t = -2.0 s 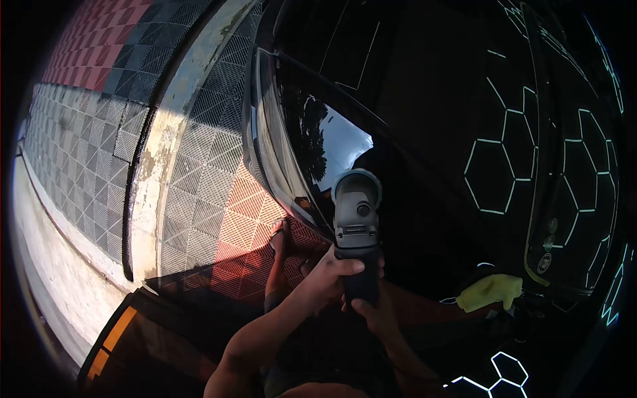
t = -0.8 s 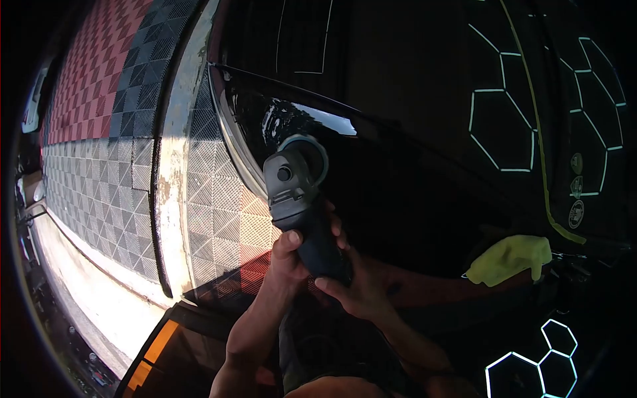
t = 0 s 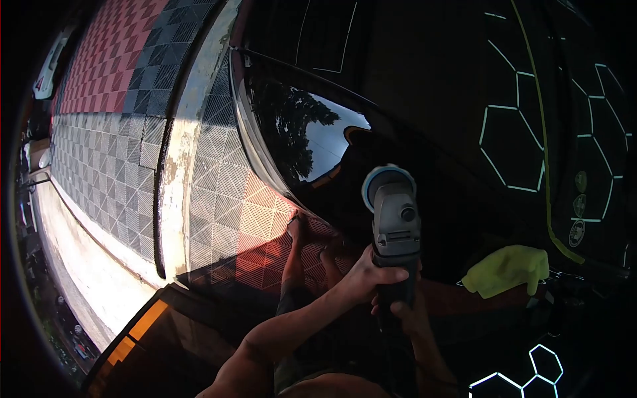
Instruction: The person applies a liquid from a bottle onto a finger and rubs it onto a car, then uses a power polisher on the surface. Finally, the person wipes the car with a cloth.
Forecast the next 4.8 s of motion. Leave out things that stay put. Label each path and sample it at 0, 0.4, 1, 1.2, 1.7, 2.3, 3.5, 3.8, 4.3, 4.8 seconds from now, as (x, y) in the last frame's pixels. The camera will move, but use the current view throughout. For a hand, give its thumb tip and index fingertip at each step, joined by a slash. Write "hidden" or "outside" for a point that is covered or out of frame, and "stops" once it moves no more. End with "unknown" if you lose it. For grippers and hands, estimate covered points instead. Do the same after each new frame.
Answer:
gray and black power polisher: (396, 246) (368, 222) (361, 222) (406, 251) (387, 244) (349, 249) (332, 186) (325, 185) (364, 219) (315, 178)
left hand: (402, 274)/(413, 245) (371, 245)/(393, 218) (362, 242)/(389, 214) (412, 275)/(426, 248) (391, 263)/(407, 237) (347, 265)/(368, 241) (327, 199)/(357, 180) (319, 197)/(349, 177) (361, 238)/(379, 221) (306, 189)/(332, 178)
right hand: (391, 302)/(389, 272) (374, 280)/(372, 262) (368, 276)/(371, 258) (404, 303)/(398, 288) (396, 295)/(386, 282) (361, 296)/(364, 280) (340, 246)/(344, 238) (331, 241)/(336, 236) (355, 269)/(355, 258) (315, 233)/(321, 235)

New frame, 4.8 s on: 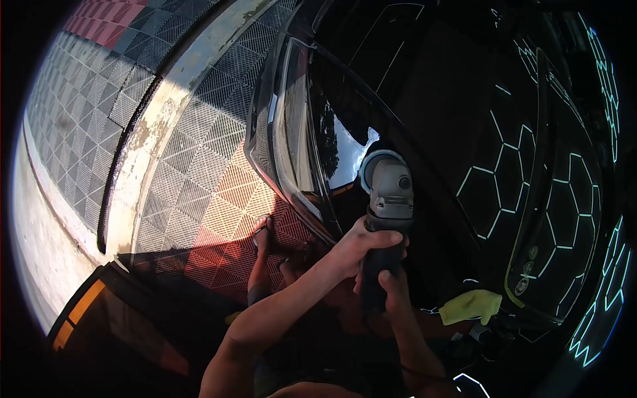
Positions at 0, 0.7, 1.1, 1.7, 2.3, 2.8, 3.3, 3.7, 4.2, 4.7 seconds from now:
gray and black power polisher: (389, 223) (398, 250) (375, 222) (394, 248) (369, 235) (361, 261) (389, 220) (416, 234) (442, 280) (406, 275)
left hand: (398, 237)/(403, 227) (408, 265)/(410, 252) (383, 238)/(394, 222) (408, 268)/(414, 253) (378, 253)/(390, 236) (366, 276)/(380, 258) (396, 227)/(407, 217) (428, 245)/(431, 233) (455, 295)/(452, 281) (424, 296)/(424, 273)
right hand: (388, 272)/(366, 268) (392, 293)/(366, 284) (374, 276)/(362, 262) (383, 294)/(376, 278) (368, 286)/(364, 269) (362, 305)/(360, 288) (384, 268)/(377, 255) (403, 282)/(391, 265) (427, 317)/(406, 305) (395, 314)/(389, 297)

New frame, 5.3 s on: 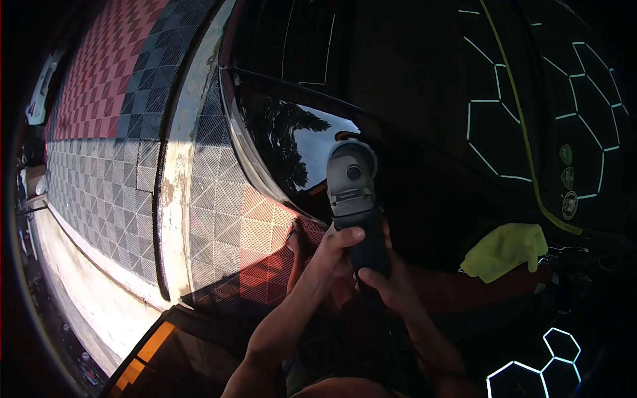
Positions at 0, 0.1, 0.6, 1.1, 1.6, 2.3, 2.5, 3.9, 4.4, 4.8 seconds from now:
gray and black power polisher: (355, 215) (335, 202) (413, 244) (389, 229) (357, 213) (330, 245) (347, 256) (380, 234) (303, 245) (272, 281)
left hand: (358, 232)/(380, 207) (337, 218)/(362, 193) (420, 263)/(430, 237) (392, 245)/(406, 225) (357, 227)/(374, 204) (325, 260)/(346, 235) (340, 270)/(361, 243) (385, 251)/(401, 225) (304, 277)/(332, 238) (275, 314)/(296, 274)
right hand: (362, 271)/(364, 245) (346, 258)/(352, 229) (411, 292)/(405, 277) (394, 281)/(387, 266) (367, 263)/(363, 261) (346, 287)/(351, 273) (358, 296)/(362, 283) (381, 281)/(380, 269) (312, 307)/(327, 266) (298, 343)/(311, 302)

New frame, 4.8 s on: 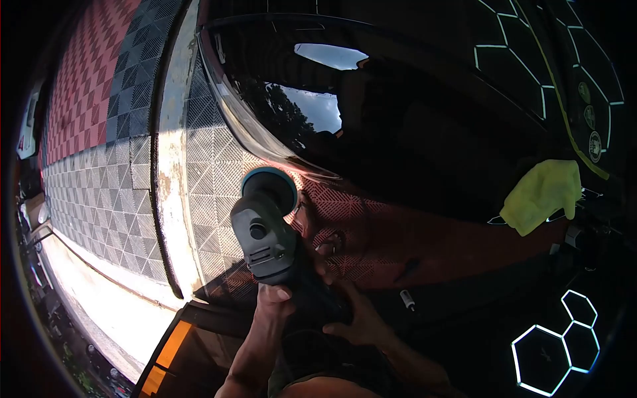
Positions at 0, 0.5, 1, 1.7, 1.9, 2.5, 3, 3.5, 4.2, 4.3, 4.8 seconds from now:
gray and black power polisher: (279, 257) (365, 274) (460, 224) (393, 221) (441, 210) (420, 182) (415, 177) (399, 178) (365, 153) (402, 176) (354, 141)
left hand: (286, 301)/(308, 243) (377, 315)/(385, 272) (474, 256)/(475, 234) (402, 251)/(416, 226) (452, 235)/(458, 217) (438, 207)/(445, 186) (427, 200)/(436, 171) (408, 192)/(422, 175) (377, 169)/(398, 141) (418, 195)/(429, 167) (368, 158)/(393, 128)
right hand: (320, 332)/(331, 278) (357, 337)/(388, 280) (442, 301)/(446, 244) (384, 289)/(413, 238) (428, 283)/(431, 235) (412, 260)/(432, 211) (406, 257)/(429, 205) (394, 257)/(420, 203) (380, 246)/(413, 182) (404, 260)/(432, 197) (380, 236)/(415, 169)

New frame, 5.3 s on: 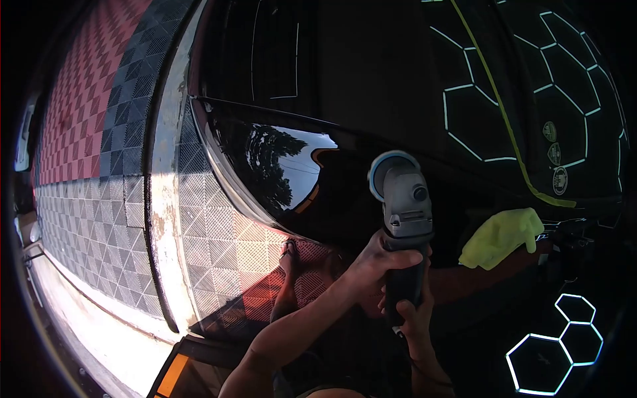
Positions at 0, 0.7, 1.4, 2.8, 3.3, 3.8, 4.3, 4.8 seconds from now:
gray and black power polisher: (406, 237) (306, 219) (324, 227) (311, 352) (266, 371) (252, 362) (235, 369) (236, 355)
yellow-green microfiber cloth: (502, 237) (502, 237) (502, 237) (502, 237) (493, 239) (426, 223) (414, 209) (286, 179)
left hand: (416, 255)/(423, 236) (303, 236)/(328, 208) (317, 244)/(341, 227) (299, 366)/(318, 338) (254, 375)/(259, 354) (240, 366)/(249, 349) (225, 374)/(232, 356) (224, 359)/(234, 340)
right hand: (398, 303)/(413, 254) (323, 287)/(349, 239) (324, 294)/(361, 246) (412, 341)/(430, 310) (518, 229)/(527, 220) (384, 232)/(408, 201) (381, 214)/(395, 179) (264, 216)/(244, 194)

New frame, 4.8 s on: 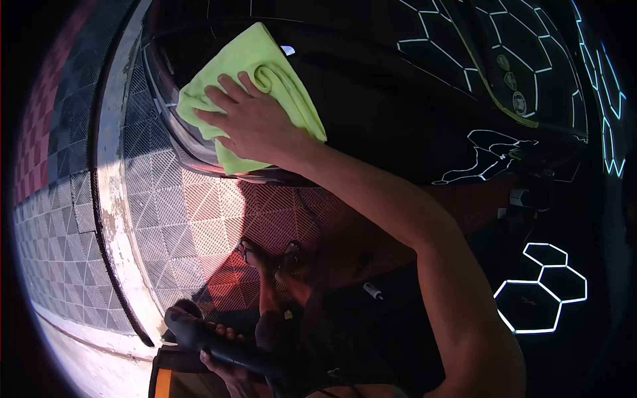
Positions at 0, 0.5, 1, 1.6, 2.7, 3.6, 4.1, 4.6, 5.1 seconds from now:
gray and black power polisher: (217, 343) (222, 359) (278, 351) outside outside outside outside hidden hidden
yellow-green microfiber cloth: (252, 101) (333, 83) (432, 114) (232, 95) (446, 160) (227, 65) (208, 74) (447, 156) (364, 136)
left hand: (203, 352)/(209, 325) (208, 370)/(214, 340) (263, 363)/(271, 333) outside outside outside unknown
right hand: (228, 139)/(206, 111) (291, 97)/(289, 57) (410, 123)/(414, 89) (220, 135)/(201, 101) (428, 164)/(443, 138) (184, 89)/(181, 58) (175, 106)/(165, 78) (432, 146)/(450, 127) (332, 143)/(344, 104)

